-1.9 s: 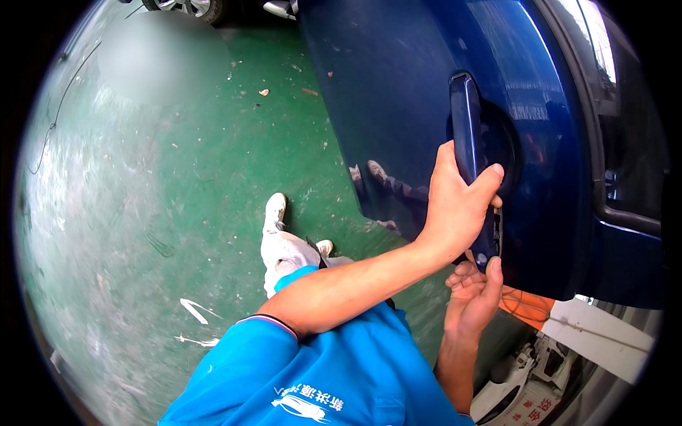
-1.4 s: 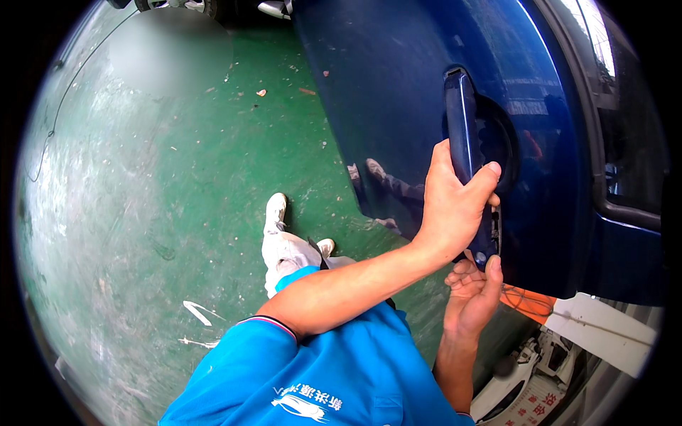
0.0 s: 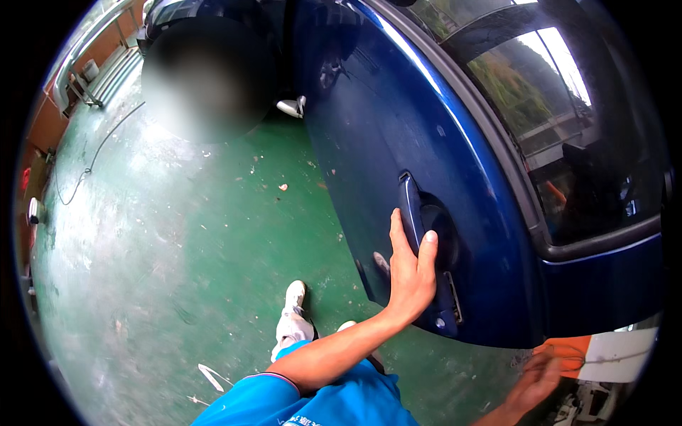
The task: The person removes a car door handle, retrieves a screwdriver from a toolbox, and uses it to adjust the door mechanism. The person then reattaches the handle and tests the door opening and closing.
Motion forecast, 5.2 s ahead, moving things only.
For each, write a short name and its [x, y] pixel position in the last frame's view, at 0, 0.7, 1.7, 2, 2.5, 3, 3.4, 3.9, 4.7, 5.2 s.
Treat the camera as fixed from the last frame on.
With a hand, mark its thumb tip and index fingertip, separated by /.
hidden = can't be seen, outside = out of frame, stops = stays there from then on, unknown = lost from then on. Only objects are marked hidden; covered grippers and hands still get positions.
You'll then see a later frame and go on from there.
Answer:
blue truck door: [469, 197] [505, 208] [511, 209] [511, 209] [511, 209] [515, 198] [512, 191] [511, 188] [511, 190] [546, 212]
long blue door handle: [415, 226] [437, 237] [445, 228] [443, 223] [452, 220] [454, 220] [451, 215] [455, 222] [449, 218] [461, 230]
small blue lock cylinder cap: [443, 321] [443, 321] [466, 307] [467, 306] [486, 295] [486, 295] [486, 295] [486, 295] [486, 295] [491, 294]
left hand: [432, 232]/[398, 212] [443, 218]/[407, 197] [452, 220]/[426, 205] [452, 220]/[427, 206] [460, 216]/[434, 202] [452, 205]/[431, 194] [455, 204]/[431, 192] [456, 208]/[443, 204] [456, 213]/[444, 210] [473, 279]/[453, 277]
right hand: [539, 355]/[548, 337] [587, 302]/[606, 270] [481, 312]/[447, 303] [474, 300]/[446, 301] [485, 329]/[460, 324] [600, 295]/[604, 277] [584, 282]/[591, 257] [582, 270]/[589, 243] [582, 275]/[594, 253] [587, 273]/[598, 248]

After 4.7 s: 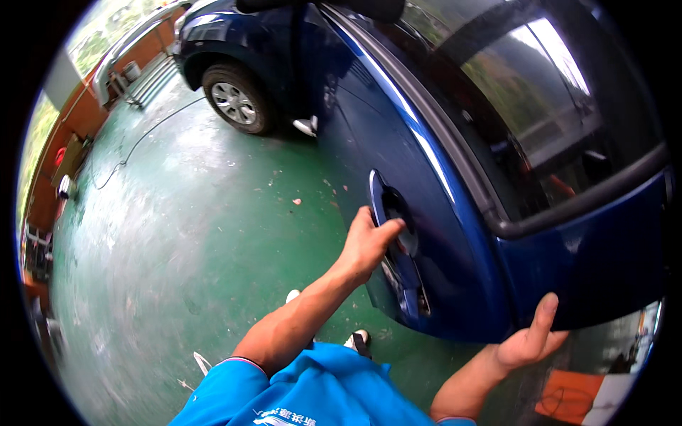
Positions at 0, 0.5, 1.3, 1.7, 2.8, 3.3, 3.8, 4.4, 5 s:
blue truck door: [458, 192] [480, 208] [498, 254] [483, 236] [455, 191] [467, 195] [469, 201] [469, 206] [473, 197]
long blue door handle: [384, 222] [391, 233] [391, 233] [391, 233] [391, 233] [391, 233] [391, 233] [391, 233] [387, 229]
left hand: [401, 219]/[393, 217] [409, 291]/[397, 289] [411, 285]/[400, 290] [421, 292]/[404, 292] [428, 298]/[419, 298] [430, 301]/[419, 296] [424, 293]/[417, 298] [398, 284]/[390, 278] [374, 263]/[393, 244]
right hand: [552, 302]/[576, 272] [553, 298]/[577, 262] [556, 293]/[574, 267] [564, 289]/[577, 265] [580, 284]/[598, 263] [581, 290]/[597, 269] [565, 283]/[585, 255] [552, 312]/[577, 274] [388, 319]/[405, 312]

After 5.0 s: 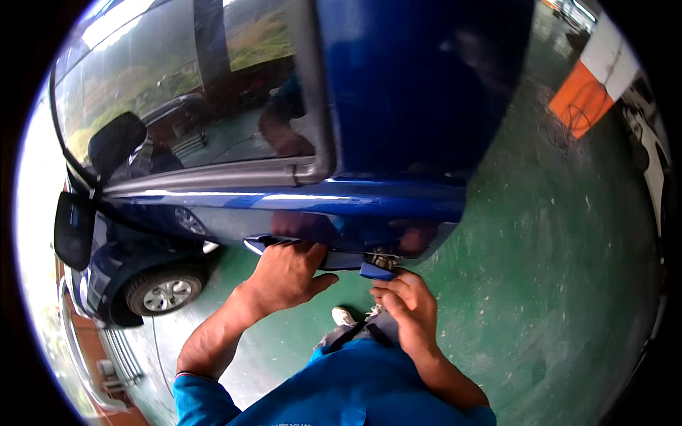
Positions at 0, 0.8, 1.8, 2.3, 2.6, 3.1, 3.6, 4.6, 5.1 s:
blue truck door: [288, 181] [316, 156] [316, 156] [316, 156] [316, 156] [302, 149] [295, 151] [209, 256] [227, 256]
long blue door handle: [304, 255] [339, 263] [340, 259] [339, 260] [340, 260] [324, 253] [328, 254] hidden hidden
small blue lock cylinder cap: [377, 272] [384, 268] [388, 262] [386, 258] [387, 251] [387, 251] [387, 251] hidden hidden
left hand: [330, 281]/[321, 255] [327, 281]/[318, 256] [325, 278]/[320, 251] [323, 278]/[320, 253] [325, 278]/[323, 249] [329, 270]/[325, 237] [328, 276]/[316, 253] [412, 262]/[359, 261] [385, 276]/[361, 268]
right hand: [386, 296]/[393, 271] [392, 272]/[397, 264] [390, 262]/[401, 258] [385, 258]/[398, 263] [390, 268]/[424, 267] [385, 261]/[419, 243] [396, 266]/[422, 249] [413, 278]/[408, 256] [417, 281]/[409, 260]

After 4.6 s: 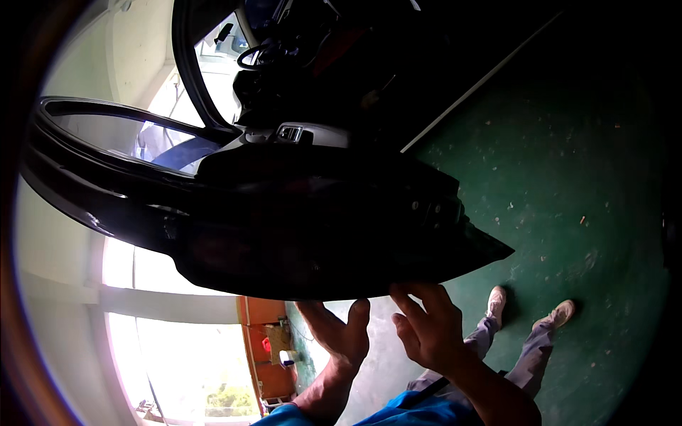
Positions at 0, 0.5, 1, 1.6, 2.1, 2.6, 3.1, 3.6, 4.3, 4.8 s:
blue truck door: [277, 213] [312, 208] [318, 181] [309, 231] [317, 237] stops
white work glove with blue cuff: [371, 98] [371, 98] [371, 98] [371, 98] [371, 98] [371, 98] [373, 105] [449, 95] hidden hidden
green-handled screwdriver: hidden hidden hidden hidden [404, 74] [404, 74] [409, 76] [519, 90] hidden hidden
left hand: [365, 300]/[302, 270] [375, 291]/[312, 275] [397, 293]/[335, 276] [534, 245]/[522, 243] [537, 206]/[531, 219] [406, 106]/[394, 109] [387, 109]/[380, 110] [462, 101]/[465, 107] unknown

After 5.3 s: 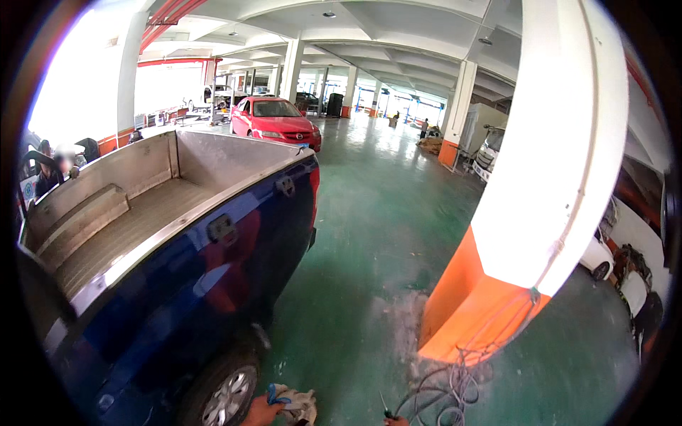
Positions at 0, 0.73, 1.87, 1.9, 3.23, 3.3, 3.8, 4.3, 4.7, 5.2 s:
white work glove with blue cuff: [292, 403] [342, 212] [268, 168] [266, 172] [212, 140] [211, 142] [200, 131] [189, 147] [180, 138] [167, 137]
green-handled screwdriver: [387, 411] hidden hidden hidden [242, 144] [237, 142] [222, 137] [210, 133] [202, 132] [189, 133]
left hand: [279, 407]/[275, 398] [339, 219]/[337, 216] [269, 172]/[267, 171] [267, 175]/[265, 175] [212, 138]/[211, 139] [211, 140]/[210, 141] [200, 130]/[199, 131] [191, 145]/[190, 146] [180, 136]/[179, 137] [168, 134]/[167, 135]
right hand: [382, 411]/[378, 414] [386, 303]/[386, 307] [316, 191]/[318, 192] [313, 189]/[314, 189] [244, 145]/[245, 146] [240, 143]/[240, 144] [226, 142]/[227, 142] [211, 135]/[211, 136] [201, 134]/[202, 134] [189, 134]/[189, 135]

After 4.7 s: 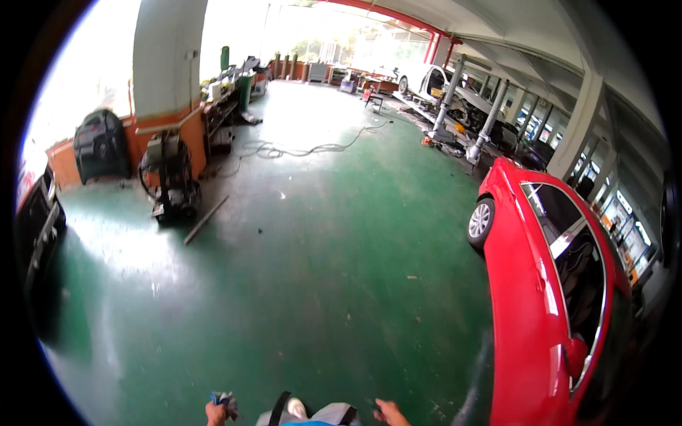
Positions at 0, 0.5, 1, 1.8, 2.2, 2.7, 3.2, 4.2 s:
white work glove with blue cuff: [224, 404] [211, 267] [236, 218] [248, 154] [245, 117] [243, 103] [222, 82] [210, 94]
green-handled screwdriver: [378, 406] [336, 281] [319, 183] [304, 117] [288, 104] [272, 92] [259, 83] hidden
left hand: [225, 400]/[225, 396] [211, 259]/[210, 259] [238, 203]/[235, 209] [249, 144]/[246, 149] [247, 110]/[246, 113] [244, 97]/[243, 98] [226, 77]/[224, 77] [233, 97]/[232, 98]
right hand: [371, 397]/[371, 403] [334, 275]/[334, 281] [321, 182]/[321, 186] [304, 118]/[304, 120] [295, 112]/[296, 114] [286, 109]/[286, 110] [260, 83]/[260, 84] [239, 91]/[239, 93]

